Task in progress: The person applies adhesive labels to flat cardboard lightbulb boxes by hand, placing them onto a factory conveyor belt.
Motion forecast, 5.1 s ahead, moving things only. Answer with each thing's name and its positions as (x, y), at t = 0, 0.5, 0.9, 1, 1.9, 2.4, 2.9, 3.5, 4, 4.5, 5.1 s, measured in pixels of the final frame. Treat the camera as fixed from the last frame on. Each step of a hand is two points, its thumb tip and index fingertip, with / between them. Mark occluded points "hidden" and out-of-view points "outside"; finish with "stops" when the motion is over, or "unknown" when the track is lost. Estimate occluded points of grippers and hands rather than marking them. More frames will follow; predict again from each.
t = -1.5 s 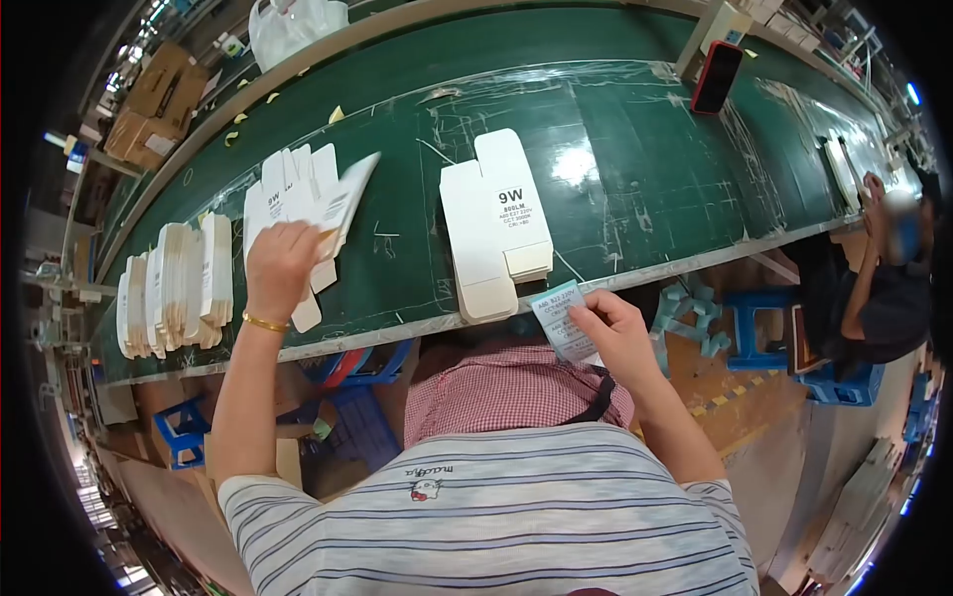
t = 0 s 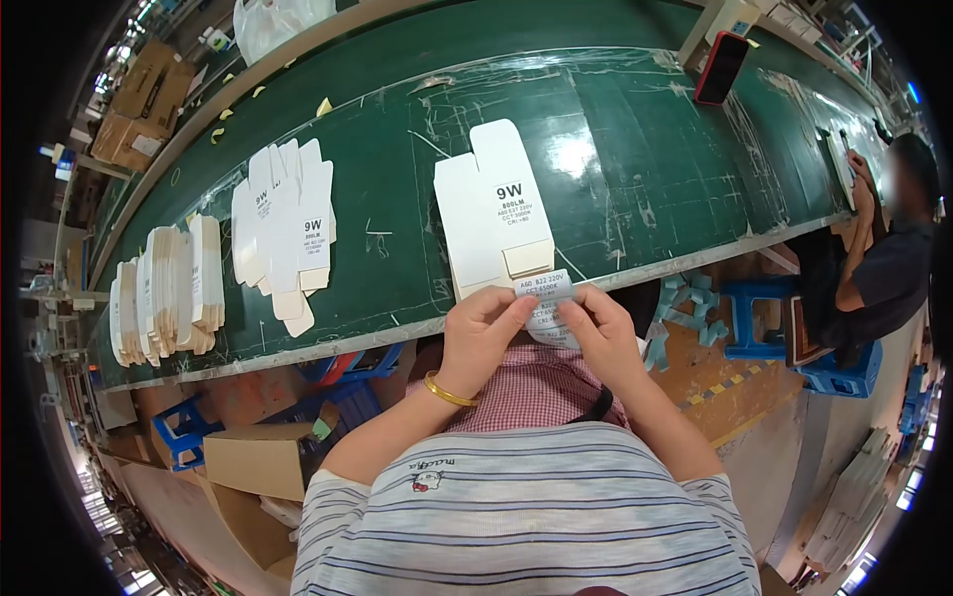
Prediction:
blue-backed label strip: (546, 305) (535, 271) (533, 265) (533, 264) (535, 268) (539, 293) (573, 338) (558, 326) (565, 344) (564, 336) (530, 280)
flat white 9W box: (493, 215) (493, 215) (493, 215) (493, 215) (493, 215) (493, 215) (492, 211) (304, 204) (272, 236) stops
left hand: (530, 307)/(528, 302) (472, 257)/(490, 229) (477, 253)/(498, 218) (477, 251)/(498, 216) (482, 245)/(503, 210) (486, 244)/(508, 212) (527, 247)/(531, 214) (289, 252)/(289, 234) (549, 342)/(551, 315) (544, 334)/(544, 331) (469, 259)/(472, 238)
right hand: (562, 305)/(556, 302) (539, 233)/(534, 255) (536, 227)/(531, 248) (536, 227)/(529, 246) (537, 234)/(533, 248) (549, 286)/(553, 300) (581, 329)/(578, 339) (566, 322)/(564, 322) (574, 329)/(570, 312) (566, 328)/(576, 329) (540, 260)/(540, 275)

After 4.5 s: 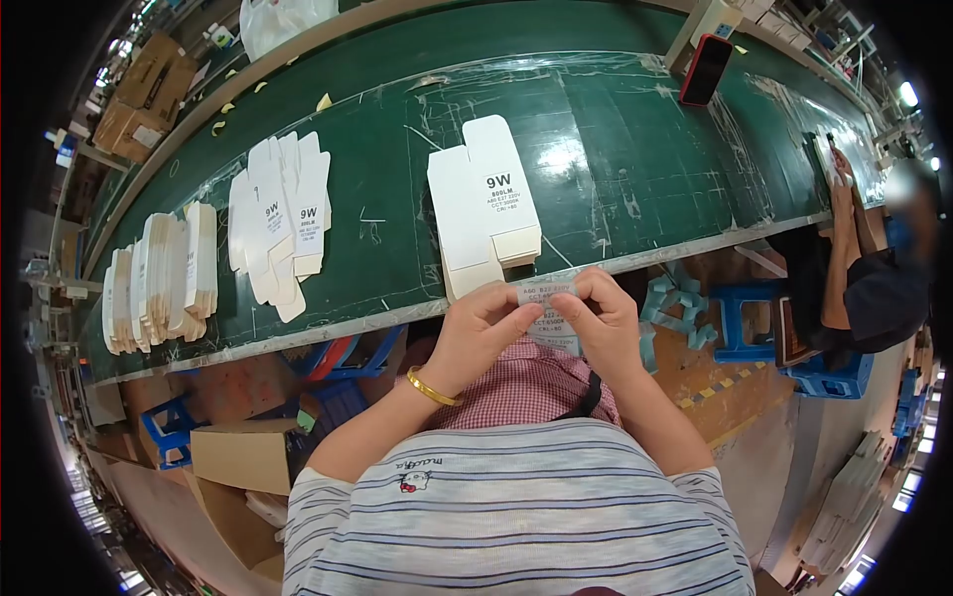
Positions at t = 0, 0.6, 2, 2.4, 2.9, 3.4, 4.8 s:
blue-backed label strip: (549, 313) (517, 263) (525, 258) (541, 313) (561, 325) (567, 347) (565, 317)
flat white 9W box: (482, 207) (482, 207) (482, 207) (482, 207) (478, 199) (320, 149) (250, 221)
left hand: (530, 310)/(530, 309) (459, 239)/(462, 220) (469, 229)/(491, 196) (473, 229)/(494, 198) (507, 233)/(521, 211) (314, 193)/(325, 172) (558, 342)/(561, 323)
right hand: (551, 303)/(561, 306) (527, 243)/(527, 259) (530, 230)/(525, 246) (562, 269)/(560, 283) (575, 321)/(566, 306) (580, 343)/(571, 329) (604, 285)/(608, 247)

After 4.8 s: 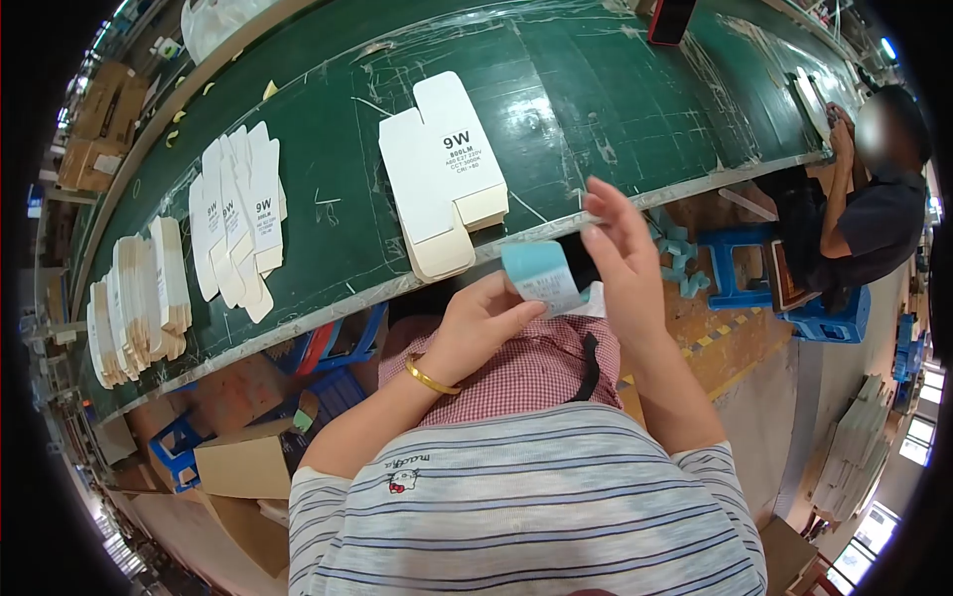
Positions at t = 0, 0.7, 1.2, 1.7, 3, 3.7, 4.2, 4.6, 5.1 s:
blue-backed label strip: (542, 279) (527, 285) (500, 277) (479, 225) (488, 208) (497, 224) (552, 285) (535, 291) (505, 282)
flat white 9W box: (442, 173) (442, 173) (442, 173) (442, 173) (442, 173) (442, 173) (443, 167) (343, 147) (232, 225)
left hand: (537, 307)/(538, 285) (513, 303)/(511, 286) (478, 273)/(480, 275) (438, 222)/(442, 216) (427, 195)/(442, 161) (434, 187)/(457, 154) (468, 202)/(468, 170) (316, 206)/(322, 182) (487, 298)/(484, 257)
right hand: (581, 238)/(581, 195) (529, 296)/(529, 282) (513, 283)/(504, 269) (484, 208)/(491, 226) (482, 174)/(488, 197) (491, 215)/(497, 222) (547, 272)/(541, 268) (536, 285)/(544, 281) (516, 292)/(511, 275)

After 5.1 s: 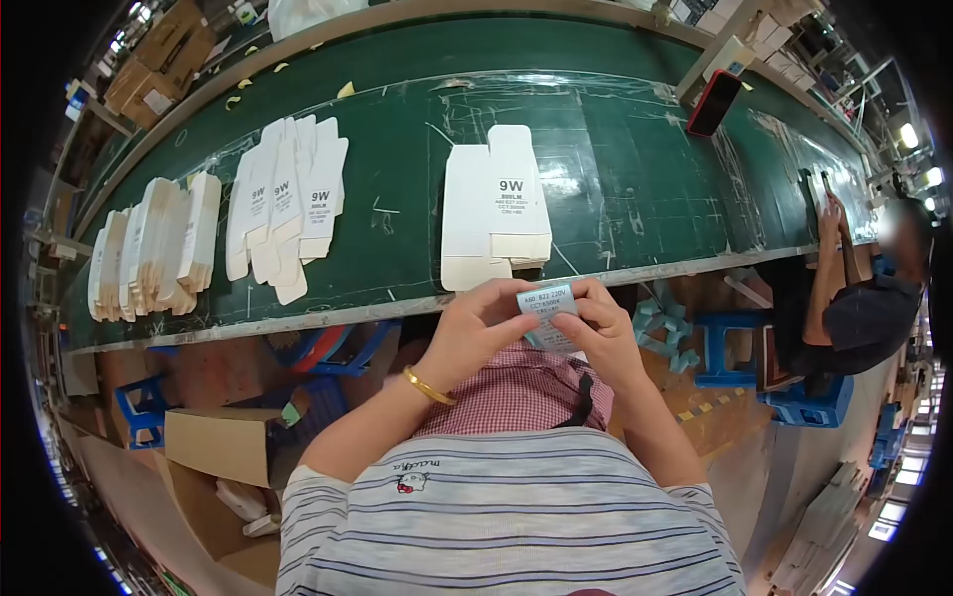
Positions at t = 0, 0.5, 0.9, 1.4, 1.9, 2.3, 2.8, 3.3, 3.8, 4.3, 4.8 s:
blue-backed label strip: (548, 314) (563, 316) (543, 289) (535, 263) (537, 257) (536, 259) (535, 257) (540, 273) (564, 332) (572, 344) (562, 334)
flat white 9W box: (496, 209) (496, 209) (496, 209) (496, 209) (496, 209) (496, 209) (496, 209) (496, 209) (498, 214) (426, 160) (275, 208)
left hand: (532, 325)/(534, 290) (548, 320)/(550, 310) (529, 285)/(529, 279) (464, 249)/(463, 217) (490, 259)/(496, 211) (492, 255)/(508, 217) (493, 249)/(506, 210) (501, 240)/(521, 202) (512, 242)/(526, 216) (413, 204)/(433, 185) (548, 356)/(546, 294)
right hand: (556, 324)/(553, 310) (572, 311)/(575, 309) (556, 294)/(555, 295) (543, 240)/(538, 253) (547, 237)/(540, 248) (543, 232)/(536, 247) (541, 231)/(534, 244) (546, 253)/(544, 267) (581, 311)/(571, 323) (592, 319)/(581, 325) (580, 302)/(567, 306)

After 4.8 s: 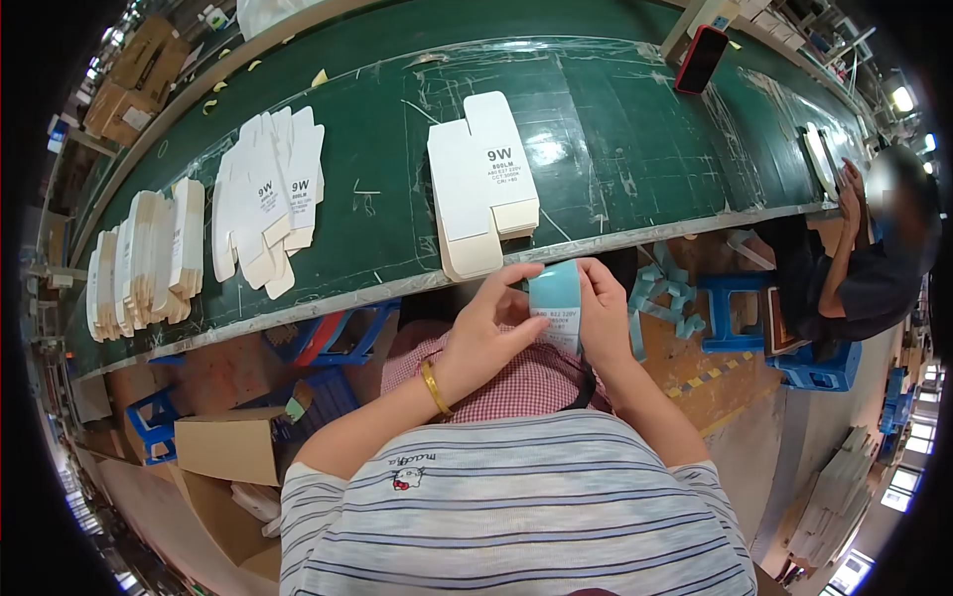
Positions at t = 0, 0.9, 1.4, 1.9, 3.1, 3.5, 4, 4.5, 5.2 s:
blue-backed label strip: (555, 304) (549, 287) (528, 255) (525, 218) (524, 226) (525, 234) (528, 295) (560, 307) (538, 288)
flat white 9W box: (482, 183) (482, 183) (482, 183) (482, 183) (482, 183) (482, 183) (482, 183) (479, 180) (257, 213)
left hand: (542, 328)/(534, 262) (541, 292)/(543, 274) (478, 230)/(481, 210) (465, 211)/(478, 179) (468, 197)/(487, 168) (472, 189)/(503, 164) (478, 190)/(509, 171) (507, 207)/(513, 190) (371, 249)/(369, 214)
right hand: (572, 269)/(559, 274) (549, 287)/(560, 291) (538, 239)/(534, 253) (529, 194)/(520, 210) (525, 197)/(517, 209) (523, 219)/(520, 231) (550, 311)/(550, 316) (575, 324)/(574, 335) (554, 313)/(555, 315)

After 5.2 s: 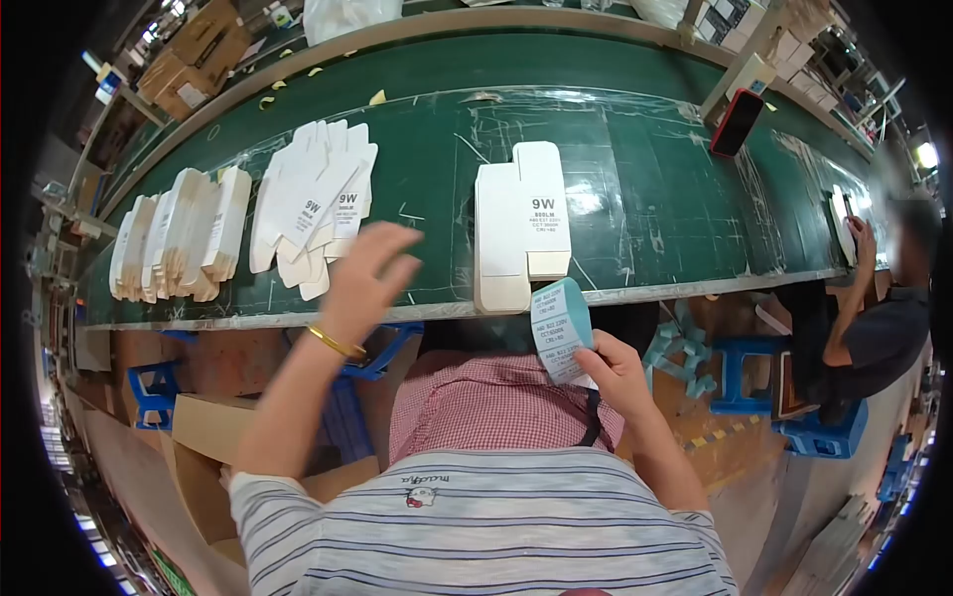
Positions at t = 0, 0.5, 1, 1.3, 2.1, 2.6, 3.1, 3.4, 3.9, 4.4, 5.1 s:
blue-backed label strip: (561, 329) (588, 336) (589, 337) (567, 321) (551, 272) (552, 268) (552, 268) (552, 267) (555, 269) (577, 340) (559, 345)
flat white 9W box: (521, 226) (521, 226) (521, 226) (521, 226) (521, 226) (521, 226) (521, 226) (521, 226) (521, 226) (520, 224) (340, 158)
left hand: (412, 270)/(416, 237) (570, 348)/(579, 314) (577, 336)/(581, 327) (549, 314)/(549, 306) (506, 250)/(530, 224) (507, 244)/(532, 217) (508, 244)/(532, 215) unknown
right hand: (573, 355)/(573, 356) (598, 344)/(600, 314) (594, 332)/(598, 334) (578, 321)/(572, 317) (559, 246)/(548, 256) (559, 243)/(547, 251) (559, 241)/(548, 251) (558, 240)/(549, 248) (557, 249)/(551, 257) (585, 336)/(580, 339) (566, 340)/(563, 340)

